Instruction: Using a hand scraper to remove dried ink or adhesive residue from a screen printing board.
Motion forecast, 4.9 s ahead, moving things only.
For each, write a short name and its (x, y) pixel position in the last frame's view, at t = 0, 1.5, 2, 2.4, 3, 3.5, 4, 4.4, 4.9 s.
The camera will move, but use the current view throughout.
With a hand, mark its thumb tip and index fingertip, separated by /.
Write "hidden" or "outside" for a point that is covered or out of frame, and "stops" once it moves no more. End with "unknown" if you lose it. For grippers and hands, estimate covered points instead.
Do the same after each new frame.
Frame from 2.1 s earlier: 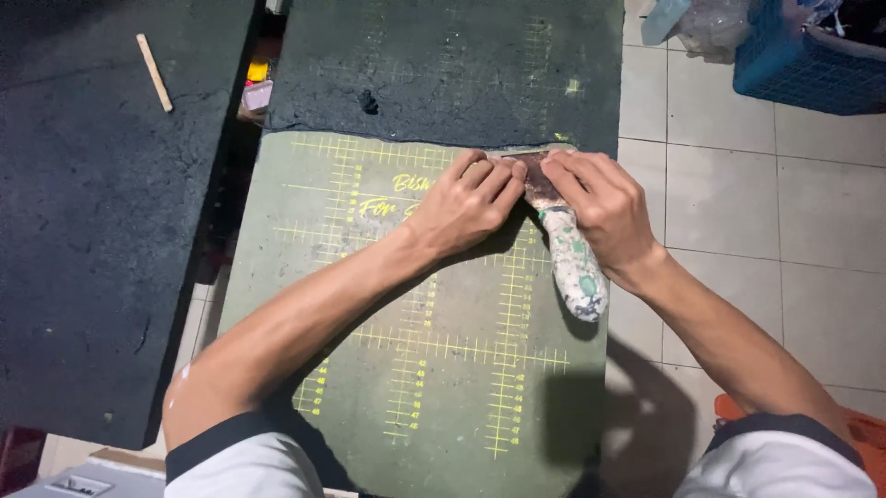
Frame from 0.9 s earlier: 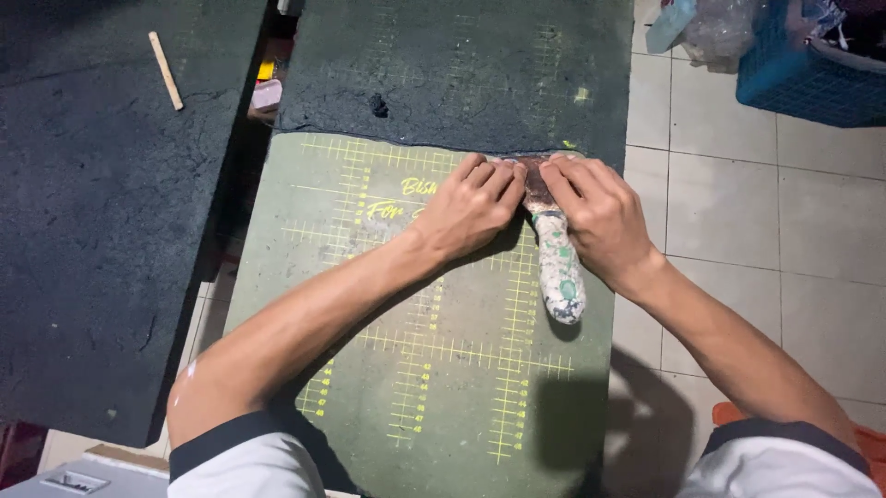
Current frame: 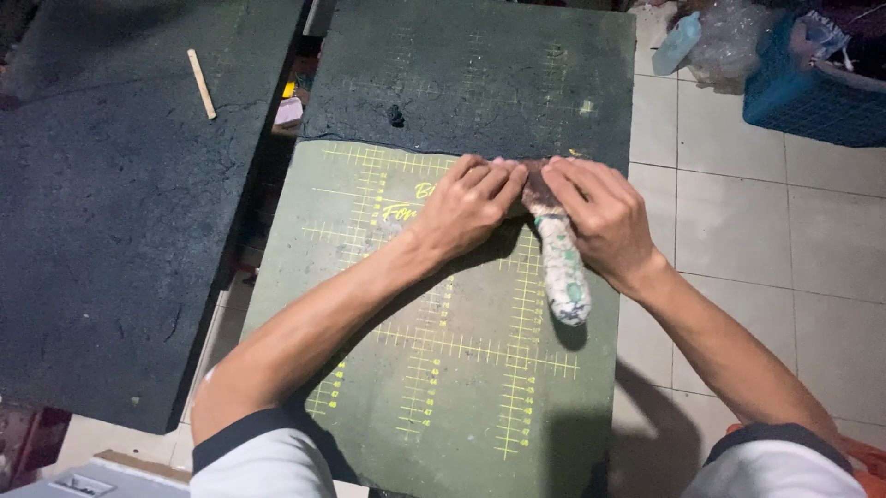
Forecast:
metal scraper with paint-speckled white handle: (554, 235) (554, 227) (560, 217) (566, 210) (570, 245) (569, 239) (560, 235) (562, 238) (572, 231)
left hand: (509, 178)/(522, 171) (510, 182)/(523, 173) (509, 171)/(524, 166) (523, 155)/(531, 146) (525, 190)/(532, 187) (530, 194)/(538, 179) (527, 180)/(540, 169) (527, 184)/(536, 177) (528, 176)/(538, 170)
right hand: (552, 190)/(544, 172) (549, 181)/(547, 172) (548, 170)/(544, 164) (545, 170)/(554, 149) (561, 192)/(553, 185) (564, 190)/(559, 180) (559, 185)/(557, 173) (557, 191)/(556, 178) (561, 178)/(557, 172)

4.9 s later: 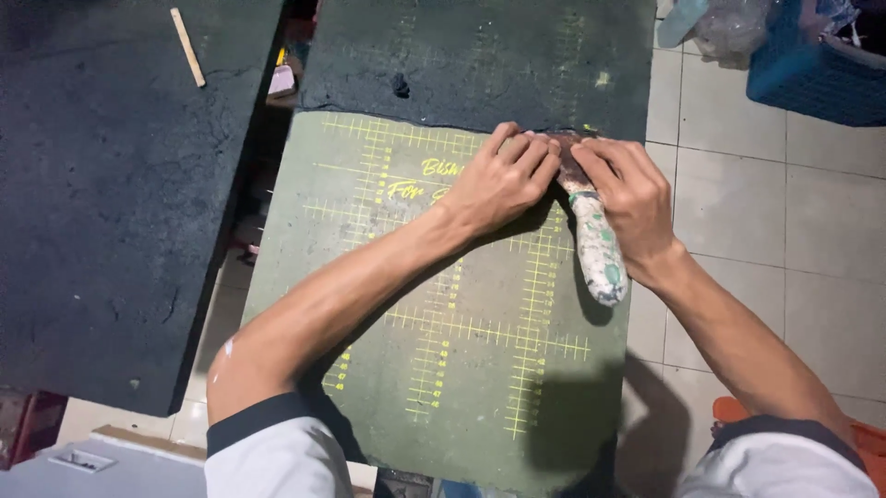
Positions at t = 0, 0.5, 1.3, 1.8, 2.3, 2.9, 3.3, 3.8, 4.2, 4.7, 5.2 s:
metal scraper with paint-speckled white handle: (587, 214) (586, 209) (599, 192) (588, 211) (632, 131) (636, 210) (621, 196) (597, 222) (554, 213) (536, 210) (536, 206)
left hand: (541, 157)/(552, 150) (538, 153)/(550, 147) (537, 149)/(545, 144) (538, 165)/(545, 158) (536, 126)/(545, 70) (559, 165)/(568, 114) (549, 157)/(563, 105) (513, 148)/(514, 112) (450, 140)/(470, 112) (497, 129)/(489, 127) (490, 121)/(484, 120)
right hand: (577, 159)/(573, 153) (565, 159)/(566, 151) (563, 160)/(567, 147) (569, 162)/(566, 152) (593, 101)/(587, 84) (613, 176)/(608, 152) (604, 161)/(594, 138) (573, 193)/(565, 160) (564, 175)/(531, 156) (529, 169)/(521, 149) (528, 170)/(521, 150)

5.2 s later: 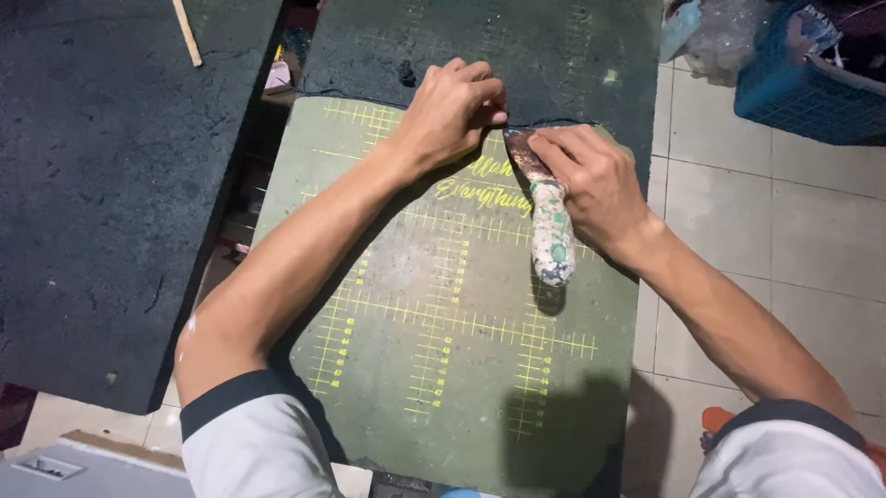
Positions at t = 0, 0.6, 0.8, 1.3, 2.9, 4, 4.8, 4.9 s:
metal scraper with paint-speckled white handle: (545, 199) (548, 200) (541, 193) (543, 198) (517, 198) (503, 177) (504, 187) (498, 182)
left hand: (499, 114)/(492, 112) (492, 97)/(483, 101) (489, 87)/(492, 83) (478, 80)/(479, 86) (454, 60)/(469, 67) (453, 57)/(472, 62) stops
right hand: (538, 162)/(533, 142) (533, 165)/(530, 144) (530, 158)/(529, 138) (523, 162)/(525, 142) (505, 168)/(495, 141) (483, 148)/(486, 131) (480, 156)/(482, 141) (474, 153)/(477, 136)

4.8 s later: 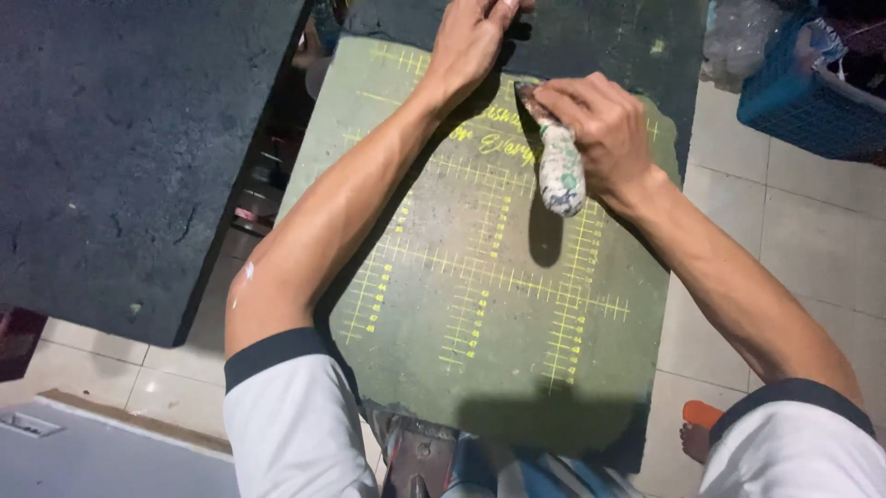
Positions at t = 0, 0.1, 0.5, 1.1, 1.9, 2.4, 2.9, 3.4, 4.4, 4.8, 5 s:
metal scraper with paint-speckled white handle: (555, 142) (548, 138) (564, 122) (556, 77) (530, 126) (528, 140) (535, 135) (548, 133) (557, 126) (586, 133) (580, 130)
left hand: outside/(527, 10) outside/(530, 10) outside/(516, 4) (500, 9)/(486, 12) (507, 64)/(530, 28) (505, 53)/(529, 37) (498, 51)/(530, 42) (498, 48)/(529, 43) (509, 44)/(537, 36) (530, 61)/(531, 45) (534, 59)/(533, 47)
right hand: (534, 108)/(539, 92) (527, 106)/(533, 88) (549, 99)/(538, 82) (534, 75)/(534, 72) (525, 91)/(530, 78) (533, 100)/(536, 88) (534, 97)/(537, 87) (542, 99)/(546, 85) (550, 95)/(552, 85) (565, 109)/(568, 94) (561, 100)/(565, 88)

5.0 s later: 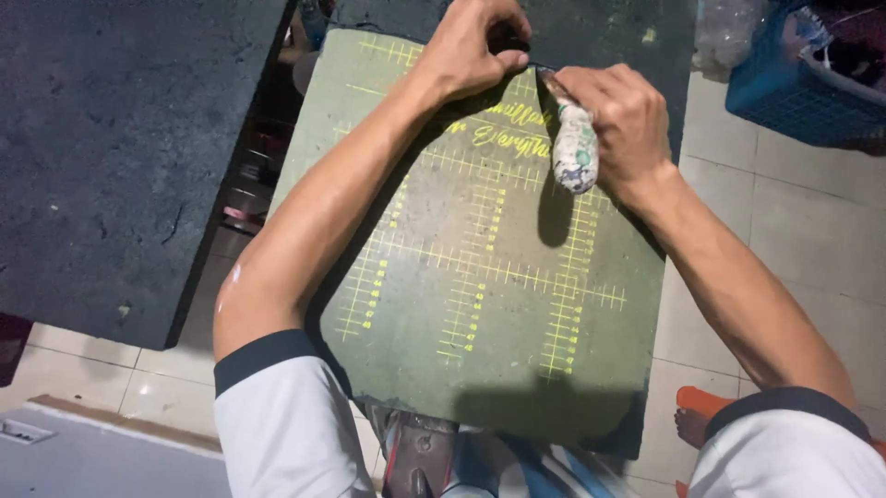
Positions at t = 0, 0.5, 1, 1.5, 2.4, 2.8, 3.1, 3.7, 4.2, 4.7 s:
metal scraper with paint-speckled white handle: (572, 122) (572, 121) (598, 125) (594, 121) (613, 129) (622, 111) (613, 120) (627, 130) (644, 134) (638, 119)
left hand: (524, 50)/(522, 38) (521, 54)/(517, 56) (520, 49)/(513, 55) (522, 53)/(518, 41) (521, 49)/(516, 44) (517, 53)/(514, 56) (524, 51)/(514, 47) (525, 53)/(515, 54) (528, 50)/(517, 51) (525, 48)/(519, 43)
right hand: (552, 91)/(556, 79) (552, 96)/(560, 80) (581, 96)/(571, 84) (565, 95)/(568, 82) (593, 98)/(583, 87) (592, 96)/(586, 78) (586, 97)/(585, 82) (601, 105)/(598, 86) (619, 112)/(604, 89) (614, 84)/(605, 75)

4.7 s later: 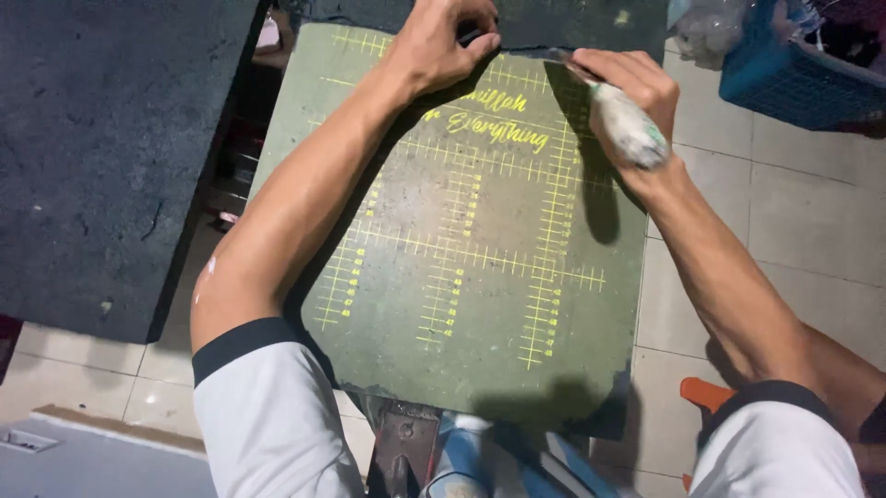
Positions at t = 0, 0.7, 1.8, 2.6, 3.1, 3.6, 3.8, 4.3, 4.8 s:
metal scraper with paint-speckled white handle: (609, 102) (605, 106) (561, 97) (552, 62) outside outside outside (779, 10) (781, 18)
thin strip of dark dried residue: hidden hidden hidden hidden (553, 43) (553, 43) (553, 43) (534, 34) (556, 57)
left hand: (497, 37)/(491, 32) (504, 39)/(488, 39) (496, 36)/(488, 36) (490, 8)/(477, 19) (488, 2)/(487, 11) (512, 40)/(509, 29) (573, 37)/(547, 28) (613, 66)/(615, 52) (591, 18)/(598, 5)
right hand: (583, 68)/(574, 60) (567, 74)/(560, 63) (534, 72)/(534, 59) (533, 45)/(526, 40) outside outside outside outside outside

